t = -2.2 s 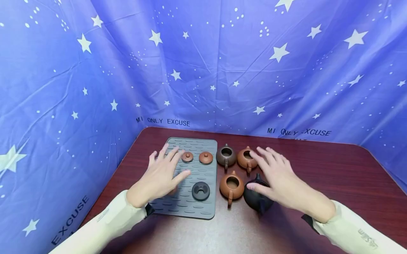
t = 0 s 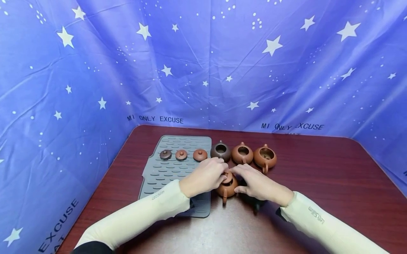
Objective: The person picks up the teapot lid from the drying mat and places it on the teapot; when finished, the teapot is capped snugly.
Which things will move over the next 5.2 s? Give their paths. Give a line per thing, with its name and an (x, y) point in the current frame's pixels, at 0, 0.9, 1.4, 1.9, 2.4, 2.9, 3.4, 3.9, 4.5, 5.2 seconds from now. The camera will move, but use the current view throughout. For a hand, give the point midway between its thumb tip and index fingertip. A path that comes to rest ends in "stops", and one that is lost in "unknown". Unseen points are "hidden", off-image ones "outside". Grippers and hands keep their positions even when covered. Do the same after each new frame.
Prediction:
black teapot lid: (196, 189) (196, 189) (196, 189) (196, 189) (196, 189) (196, 190) (201, 184) (241, 180) (259, 185) (258, 186)
left hand: (228, 176) (229, 179) (200, 181) (196, 188) (197, 190) (197, 190) (201, 185) (238, 181) (261, 185) (258, 185)
right hand: (234, 182) (235, 182) (260, 178) (265, 188) stops

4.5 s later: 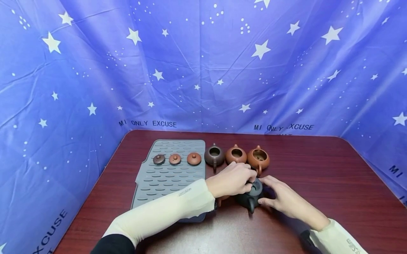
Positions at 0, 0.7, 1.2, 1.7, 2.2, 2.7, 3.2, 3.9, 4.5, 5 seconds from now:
dark brown teapot lid: (159, 159) (159, 159) (159, 159) (159, 159) (159, 159) (159, 159) (160, 158) (202, 149) (216, 151) (216, 151)
left hand: (255, 186) (252, 186) (228, 167) (176, 154) (162, 156) (161, 158) (161, 156) (204, 148) (218, 149) (217, 148)
right hand: (260, 192) (260, 192) (263, 181) (237, 161) (224, 152) stops

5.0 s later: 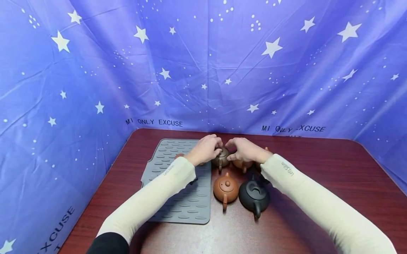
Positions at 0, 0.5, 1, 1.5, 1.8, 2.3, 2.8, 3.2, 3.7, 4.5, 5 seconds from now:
small orange clay teapot lid: (179, 156) (179, 156) (181, 159) (181, 159) (182, 159) (216, 149) (244, 153) stops
left hand: (223, 149) (191, 142) (185, 159) (185, 159) (186, 157) (218, 148) (247, 152) (249, 153) (231, 142) (200, 158) (202, 158)
right hand: (230, 152) (248, 149) (247, 155) (249, 156) (250, 156) (249, 156) (250, 156) (250, 156) (254, 154) (276, 159) (276, 159)

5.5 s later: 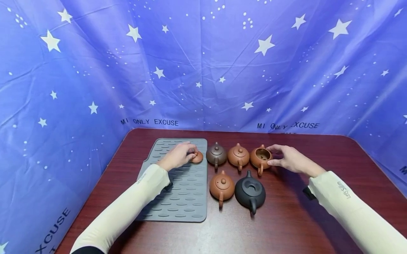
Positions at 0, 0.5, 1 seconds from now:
orange clay teapot lid: (196, 157) (247, 150) (267, 154)
left hand: (199, 155) (248, 149) (271, 152)

